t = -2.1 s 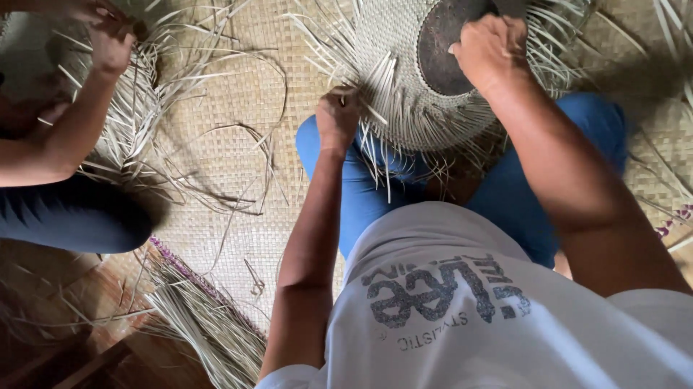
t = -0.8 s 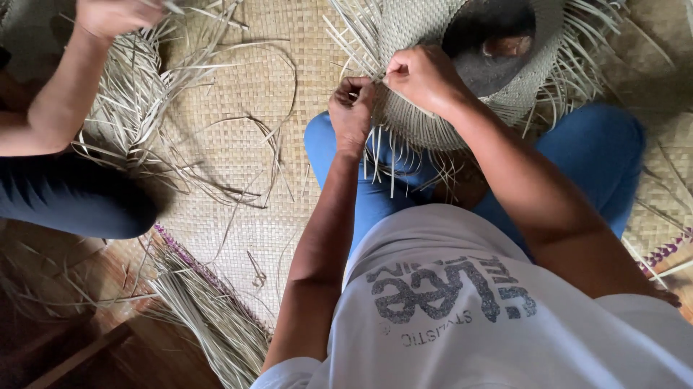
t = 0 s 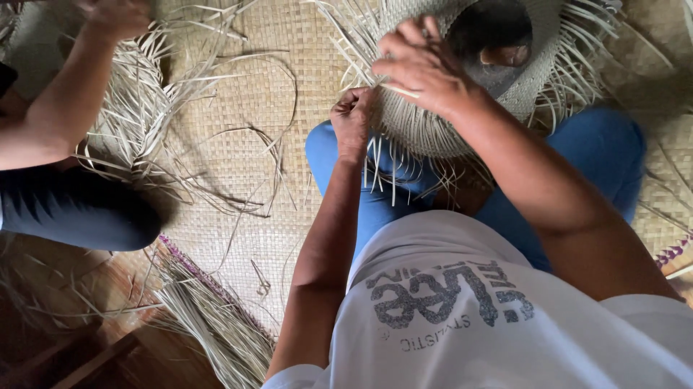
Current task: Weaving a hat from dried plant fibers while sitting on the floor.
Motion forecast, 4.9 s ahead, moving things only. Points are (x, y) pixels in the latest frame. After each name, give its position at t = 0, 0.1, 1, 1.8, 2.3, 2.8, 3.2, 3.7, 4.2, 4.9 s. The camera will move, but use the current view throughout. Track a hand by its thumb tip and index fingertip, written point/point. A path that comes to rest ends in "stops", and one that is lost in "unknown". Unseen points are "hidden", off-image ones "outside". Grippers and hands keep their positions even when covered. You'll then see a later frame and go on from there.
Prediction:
left hand: (370, 93)/(372, 93) (368, 92)/(372, 91) (373, 91)/(374, 87) (377, 94)/(379, 87) (372, 89)/(374, 82) (378, 83)/(376, 77) (373, 80)/(370, 86) stops
right hand: (385, 82)/(383, 70) (371, 78)/(378, 80) (391, 82)/(367, 84) (380, 66)/(364, 67) (387, 82)/(381, 85) (381, 82)/(375, 76) (368, 111)/(372, 95) (375, 101)/(383, 105) (383, 73)/(392, 89) (364, 80)/(378, 78)

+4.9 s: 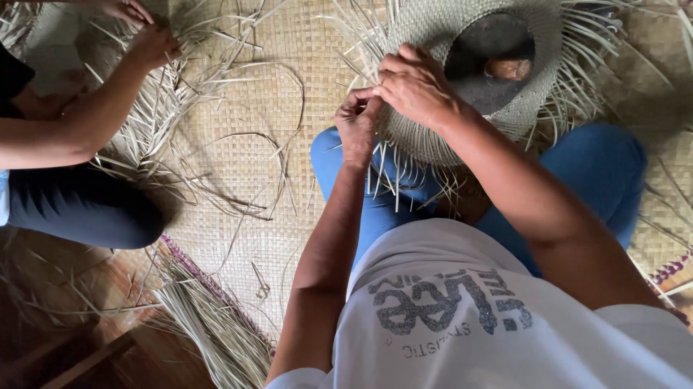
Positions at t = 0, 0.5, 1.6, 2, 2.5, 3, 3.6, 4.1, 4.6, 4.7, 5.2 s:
left hand: (379, 100)/(379, 93) (382, 93)/(384, 90) (379, 93)/(380, 92) (378, 89)/(373, 94) (376, 84)/(371, 83) (374, 90)/(383, 90) (377, 93)/(383, 98) (376, 90)/(381, 93) (380, 95)/(377, 92) stops
right hand: (374, 86)/(387, 84) (389, 74)/(379, 78) (381, 77)/(383, 79) (399, 100)/(388, 99) (363, 107)/(358, 111) (386, 104)/(393, 101) (387, 105)/(393, 98) (394, 99)/(398, 96) (404, 72)/(403, 85) (412, 65)/(409, 76) (387, 81)/(386, 87)

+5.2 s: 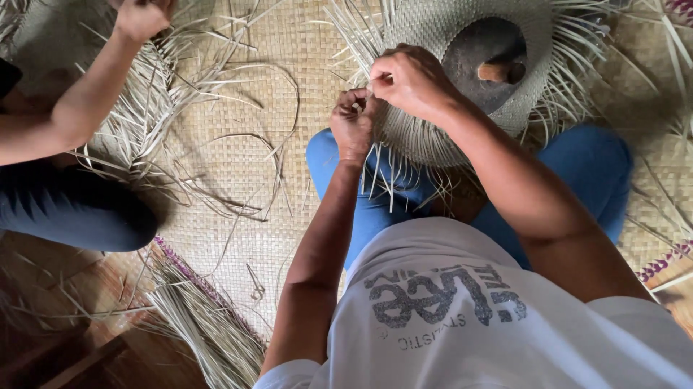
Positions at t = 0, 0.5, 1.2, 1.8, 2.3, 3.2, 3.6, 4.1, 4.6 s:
left hand: (374, 100)/(372, 95) (374, 96)/(375, 97) (368, 92)/(374, 90) (376, 90)/(375, 82) (381, 87)/(382, 85) (375, 85)/(373, 80) (365, 76)/(365, 73) (377, 81)/(379, 78) (376, 91)/(373, 85)
right hand: (380, 84)/(379, 91) (401, 65)/(404, 75) (388, 103)/(381, 97) (383, 79)/(378, 78) (363, 60)/(357, 62) (379, 74)/(377, 69) (361, 96)/(359, 97) (383, 106)/(384, 92) (391, 70)/(385, 73)

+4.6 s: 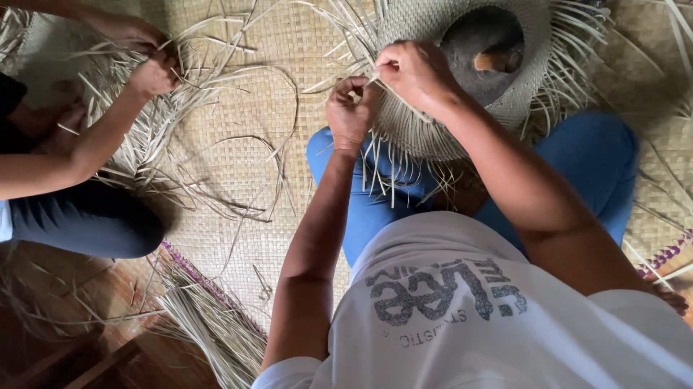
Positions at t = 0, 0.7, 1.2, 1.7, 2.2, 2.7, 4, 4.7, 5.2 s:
left hand: (373, 89)/(370, 84) (367, 85)/(365, 79) (364, 79)/(367, 77) (373, 83)/(371, 81) (374, 79)/(371, 71) (374, 78)/(379, 79) (381, 75)/(377, 63) (376, 76)/(377, 67) (361, 82)/(374, 81)
right hand: (387, 68)/(381, 71) (367, 69)/(375, 66) (386, 89)/(376, 85) (356, 49)/(367, 58) (376, 69)/(371, 68) (376, 61)/(371, 65) (376, 67)/(374, 57) (376, 91)/(381, 85) (390, 88)/(382, 86)

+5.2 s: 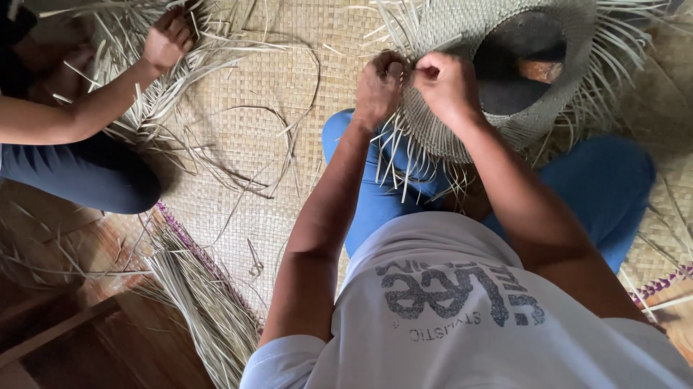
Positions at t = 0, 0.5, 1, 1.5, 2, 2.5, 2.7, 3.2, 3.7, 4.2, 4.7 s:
left hand: (394, 67)/(407, 69) (405, 75)/(407, 76) (408, 70)/(409, 66) (411, 63)/(408, 59) (410, 63)/(409, 65) (408, 60)/(411, 58) (407, 63)/(413, 66) (411, 61)/(411, 56) (410, 60)/(410, 54) (415, 51)/(416, 48) (400, 48)/(403, 60)
right hand: (424, 78)/(416, 74) (428, 59)/(420, 57) (439, 48)/(438, 46) (415, 63)/(415, 62) (414, 39)/(412, 45) (422, 66)/(417, 65) (420, 46)/(415, 53) (419, 49)/(422, 50) (421, 53)/(416, 41) (403, 70)/(405, 53) (422, 74)/(417, 72)

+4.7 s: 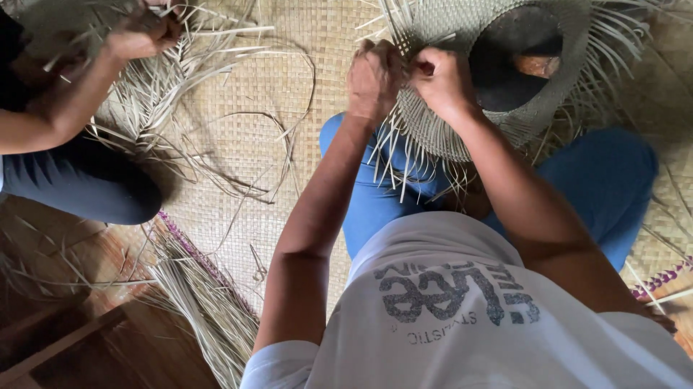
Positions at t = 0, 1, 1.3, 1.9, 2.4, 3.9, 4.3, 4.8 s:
left hand: (392, 49)/(396, 60) (397, 63)/(400, 58) (405, 59)/(406, 54) (404, 57)/(406, 58) (405, 53)/(407, 57) (399, 42)/(400, 46) (385, 34)/(389, 45) (393, 49)/(395, 48)
right hand: (415, 74)/(410, 72) (422, 36)/(421, 36) (407, 43)/(414, 47) (406, 23)/(405, 26) (423, 60)/(421, 70) (396, 53)/(396, 55) (402, 74)/(403, 67) (415, 63)/(407, 59)

